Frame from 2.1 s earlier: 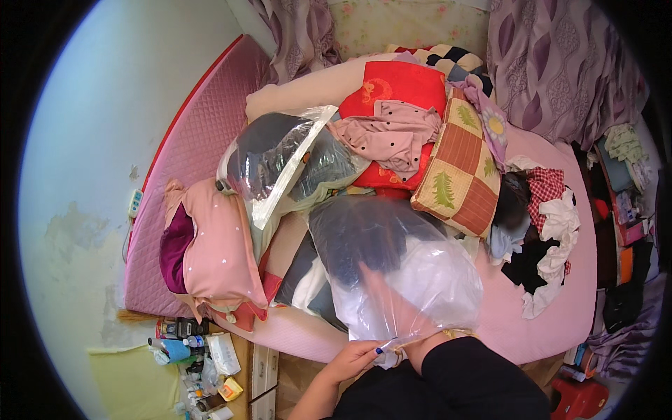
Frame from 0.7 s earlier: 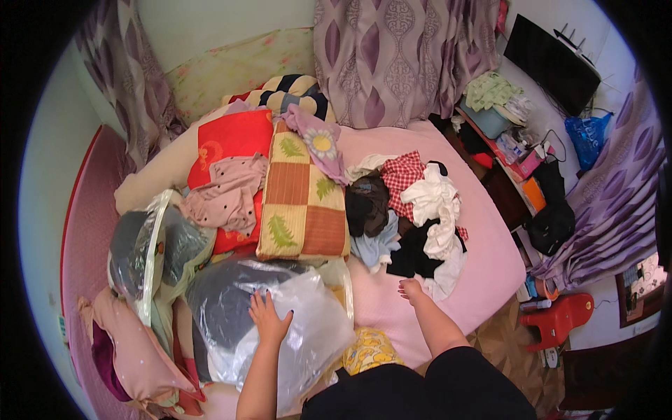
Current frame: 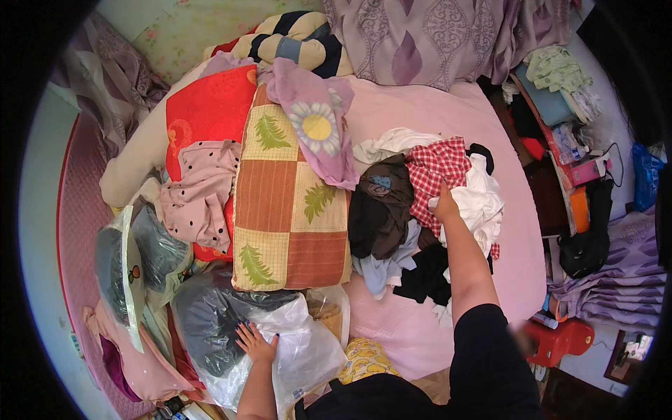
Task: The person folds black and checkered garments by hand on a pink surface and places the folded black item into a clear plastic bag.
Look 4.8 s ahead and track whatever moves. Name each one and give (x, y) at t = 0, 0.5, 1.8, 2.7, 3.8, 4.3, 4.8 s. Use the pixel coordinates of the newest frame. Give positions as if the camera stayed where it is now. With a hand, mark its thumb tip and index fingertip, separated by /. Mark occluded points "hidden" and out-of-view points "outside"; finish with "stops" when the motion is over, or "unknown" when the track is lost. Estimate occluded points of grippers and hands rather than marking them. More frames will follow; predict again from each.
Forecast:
red and white checkered shirt: (436, 173) (433, 183) (423, 241) (327, 379) (197, 413) (274, 364) (282, 341)
white garment: (478, 205) (470, 211) (433, 291) (333, 402) (299, 370) (329, 355) (357, 339)
right hand: (432, 207)/(446, 179) (431, 231)/(432, 231) (407, 315)/(412, 318) (306, 405)/(309, 402) (289, 385)/(284, 372) (358, 345)/(356, 342) (363, 342)/(362, 338)

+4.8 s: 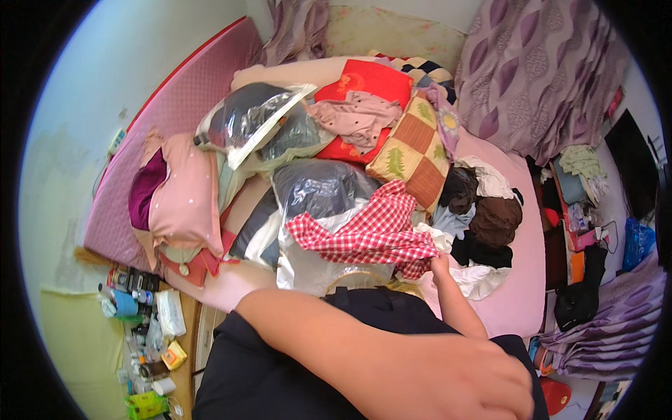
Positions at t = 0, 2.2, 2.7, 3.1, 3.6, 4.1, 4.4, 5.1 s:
red and white checkered shirt: (370, 231) (370, 233) (372, 234) (372, 234) (373, 235) (372, 235) (383, 233) (406, 193)
left hand: outside/(503, 417) outside unknown
right hand: (429, 256)/(428, 255) (423, 262)/(423, 257) (425, 263)/(424, 259) (422, 265)/(422, 262) (425, 265)/(424, 261) (424, 267)/(424, 263) (426, 262)/(425, 257) (489, 199)/(492, 192)

